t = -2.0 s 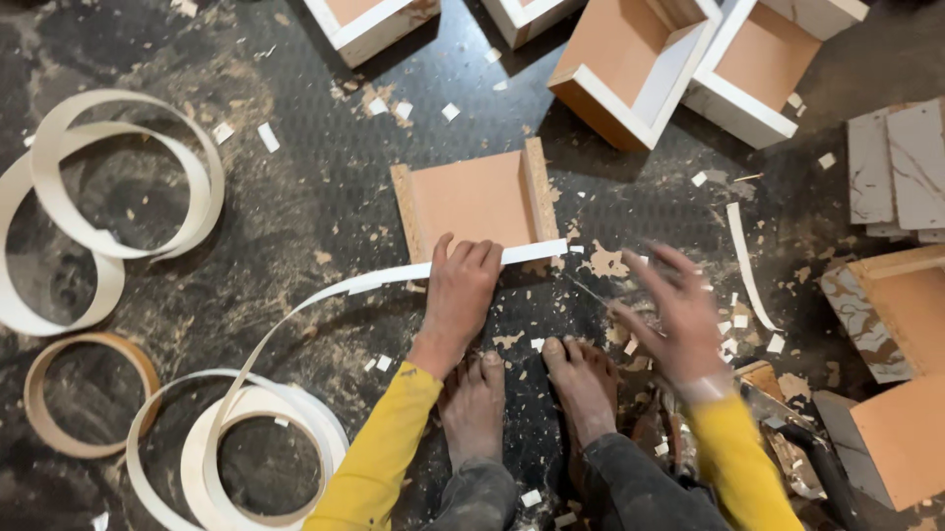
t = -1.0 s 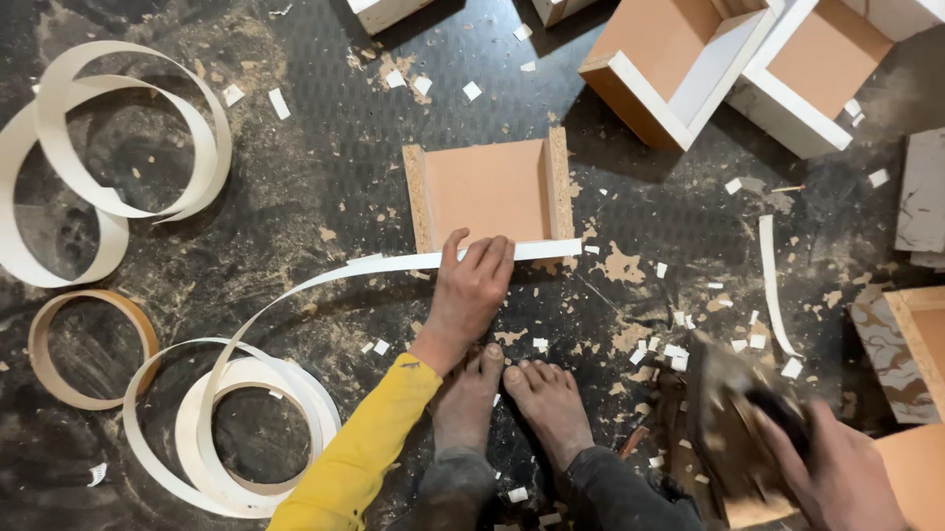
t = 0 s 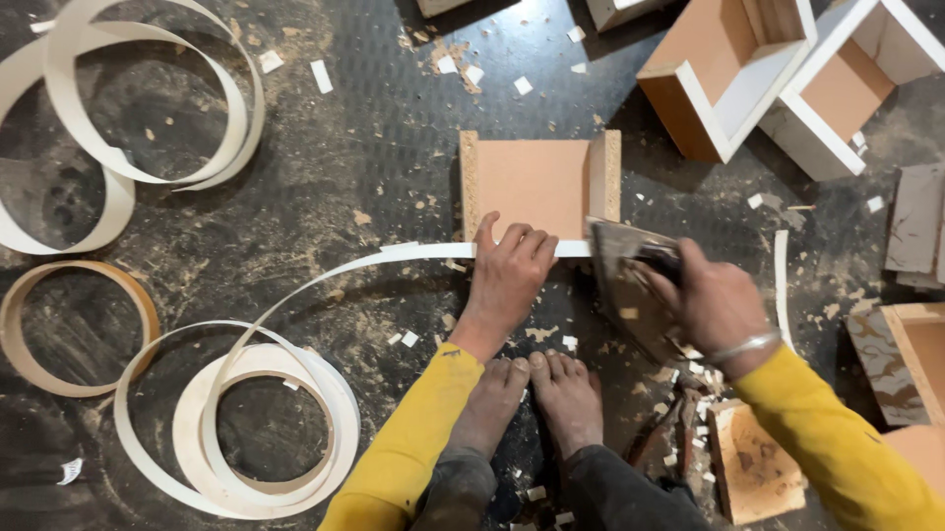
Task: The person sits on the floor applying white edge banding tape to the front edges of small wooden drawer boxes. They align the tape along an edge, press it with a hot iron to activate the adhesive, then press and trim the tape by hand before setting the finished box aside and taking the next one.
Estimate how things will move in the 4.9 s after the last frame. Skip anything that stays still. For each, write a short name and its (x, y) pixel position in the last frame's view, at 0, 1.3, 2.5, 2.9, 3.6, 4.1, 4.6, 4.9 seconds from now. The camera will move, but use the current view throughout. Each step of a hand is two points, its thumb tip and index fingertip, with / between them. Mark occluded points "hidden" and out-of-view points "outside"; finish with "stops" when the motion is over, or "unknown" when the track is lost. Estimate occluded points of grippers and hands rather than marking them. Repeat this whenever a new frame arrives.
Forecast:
old clothes iron: (647, 283) (652, 284) (581, 276) (563, 270) (527, 265) (499, 255) (588, 259) (629, 252)
left hand: (550, 259)/(551, 239) (508, 261)/(517, 244) (483, 266)/(480, 245) (483, 273)/(479, 250) (429, 259)/(423, 252) (410, 266)/(397, 258) stops
right hand: (651, 271)/(676, 258) (653, 282)/(681, 264) (577, 280)/(604, 254) (556, 278)/(586, 255) (505, 275)/(537, 256) (441, 268)/(476, 249) (577, 273)/(594, 241) (626, 280)/(638, 240)

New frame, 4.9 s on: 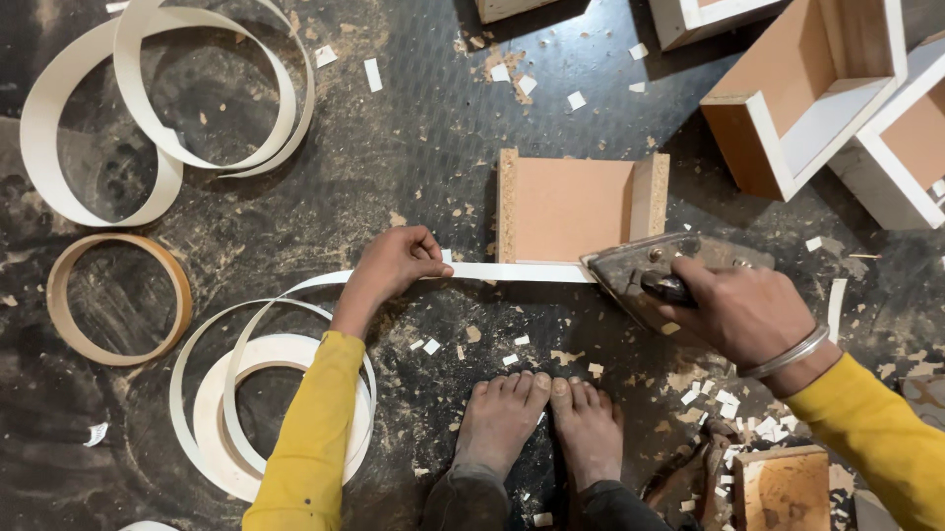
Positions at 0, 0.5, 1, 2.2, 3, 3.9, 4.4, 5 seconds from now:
old clothes iron: (672, 283) (592, 269) (572, 257) (659, 272) (853, 489) (901, 518) stops
white edge banding tape coil: (275, 357) (275, 354) (270, 347) (287, 345) (331, 334) (313, 324) (306, 288) (289, 344)
left hand: (448, 271)/(433, 264) (443, 274)/(432, 265) (435, 269)/(436, 261) (529, 261)/(526, 245) (485, 298)/(511, 265) (503, 292)/(522, 259) (517, 279)/(522, 253) (524, 197)/(508, 164)
right hand: (664, 311)/(681, 271) (556, 305)/(579, 263) (501, 291)/(532, 265) (599, 294)/(622, 263) (541, 415)/(536, 387) (589, 294)/(589, 271) (589, 287)/(594, 251) (511, 282)/(539, 206)

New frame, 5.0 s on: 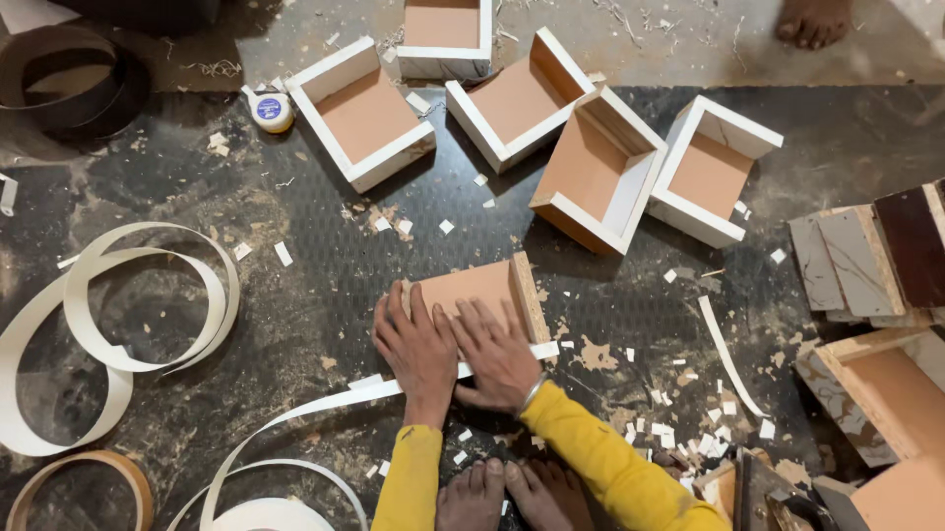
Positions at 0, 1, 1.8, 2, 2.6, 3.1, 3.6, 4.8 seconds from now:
left hand: (436, 310)/(415, 288) (449, 293)/(419, 272) (431, 307)/(413, 279) (459, 296)/(433, 274) (475, 296)/(453, 269) (414, 305)/(375, 292) (401, 305)/(391, 299) (405, 296)/(398, 311)
right hand: (451, 386)/(453, 313) (584, 256)/(577, 246) (531, 277)/(552, 247) (530, 277)/(544, 248) (531, 275)/(534, 251) (529, 279)/(537, 253) (433, 343)/(441, 301) (498, 329)/(539, 284)

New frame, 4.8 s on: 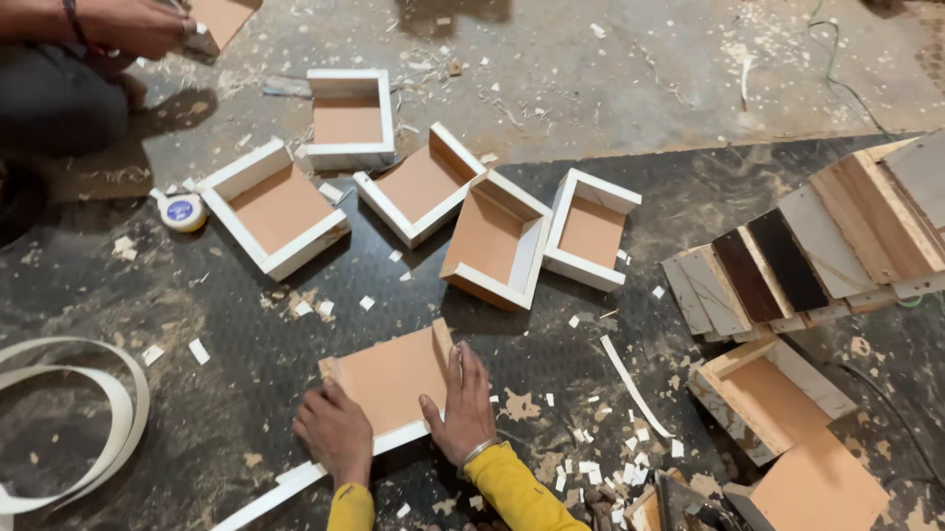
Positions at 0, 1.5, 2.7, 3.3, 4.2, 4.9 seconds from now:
small wooden drawer box: (391, 388) (393, 371) (390, 386) (403, 383) (402, 381) (414, 373)
white edge banding tape coil: (258, 509) (258, 509) (258, 509) outside outside outside
left hand: (331, 376)/(326, 392) (338, 362)/(331, 376) (357, 424)/(342, 410) (362, 449)/(359, 446) (321, 443)/(317, 444) (362, 432)/(356, 427)
right hand: (427, 395)/(461, 346) (419, 358)/(461, 318) (426, 352)/(445, 308) (457, 393)/(471, 349) (462, 397)/(471, 357) (494, 404)/(493, 391)

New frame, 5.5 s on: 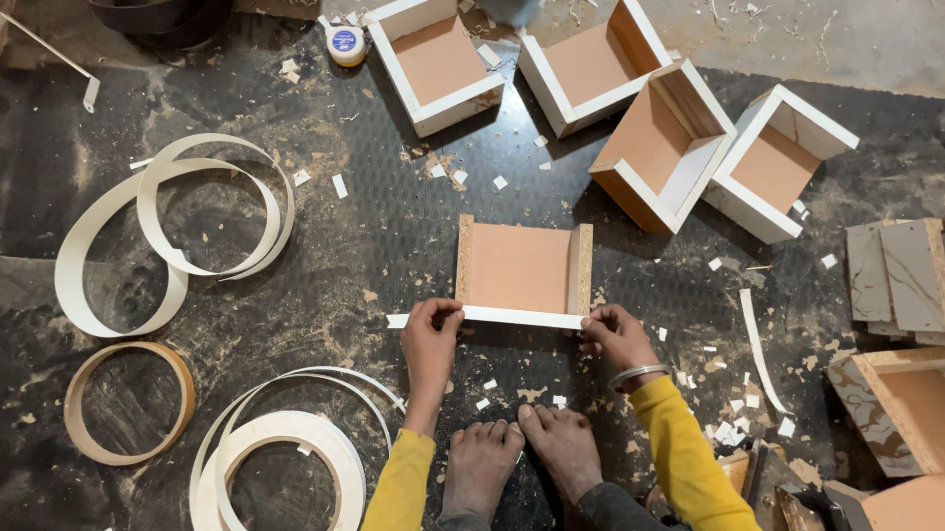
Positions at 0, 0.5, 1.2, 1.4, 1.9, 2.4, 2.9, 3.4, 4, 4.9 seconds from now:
left hand: (460, 312)/(455, 308) (512, 323)/(516, 306) (542, 355)/(533, 316) (487, 359)/(492, 322) (510, 423)/(513, 402) (506, 437)/(505, 417) (496, 441)/(500, 415) (427, 444)/(441, 413) (541, 335)/(541, 326) (532, 349)/(538, 338)
right hand: (585, 318)/(586, 318) (568, 330)/(579, 296) (598, 295)/(596, 270) (578, 328)/(599, 296) (580, 305)/(597, 274) (559, 450)/(564, 418) (529, 453)/(555, 422) (550, 425)/(548, 399) (572, 340)/(577, 315) (575, 342)/(573, 328)

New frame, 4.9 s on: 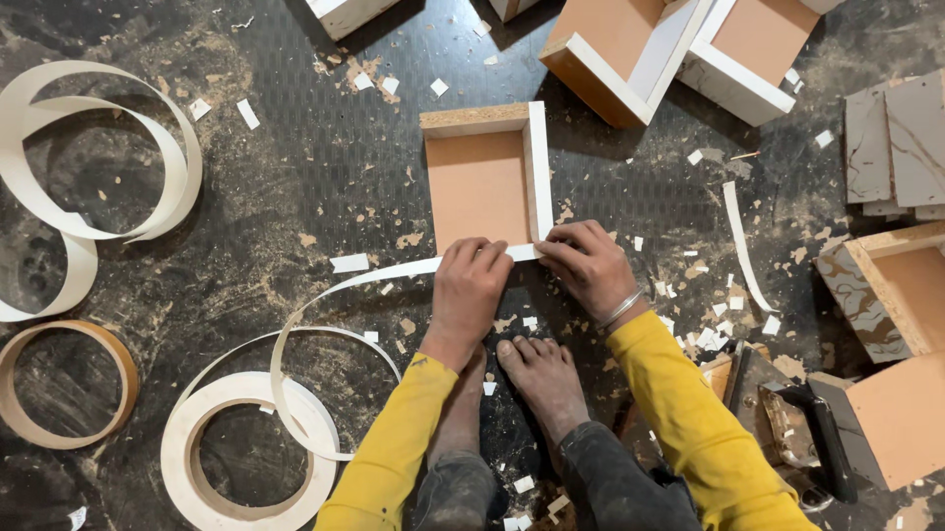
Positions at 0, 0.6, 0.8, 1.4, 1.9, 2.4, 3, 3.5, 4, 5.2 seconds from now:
old clothes iron: (790, 420) (790, 420) (790, 420) (790, 420) (790, 420) (790, 427) (703, 325) (601, 296) (574, 289) (518, 288)
left hand: (499, 272)/(504, 259) (498, 268)/(503, 257) (507, 263)/(510, 246) (492, 270)/(509, 250) (504, 264)/(511, 254) (495, 270)/(512, 251) (505, 266)/(514, 255) (521, 270)/(519, 258) (523, 270)/(518, 253) (460, 279)/(455, 259)
right hand: (546, 259)/(541, 244) (537, 261)/(533, 238) (537, 259)/(532, 238) (562, 266)/(572, 225) (579, 268)/(583, 243) (804, 432)/(848, 452) (750, 335)/(753, 308) (635, 292)/(646, 276) (615, 292)/(629, 271) (565, 300)/(574, 251)

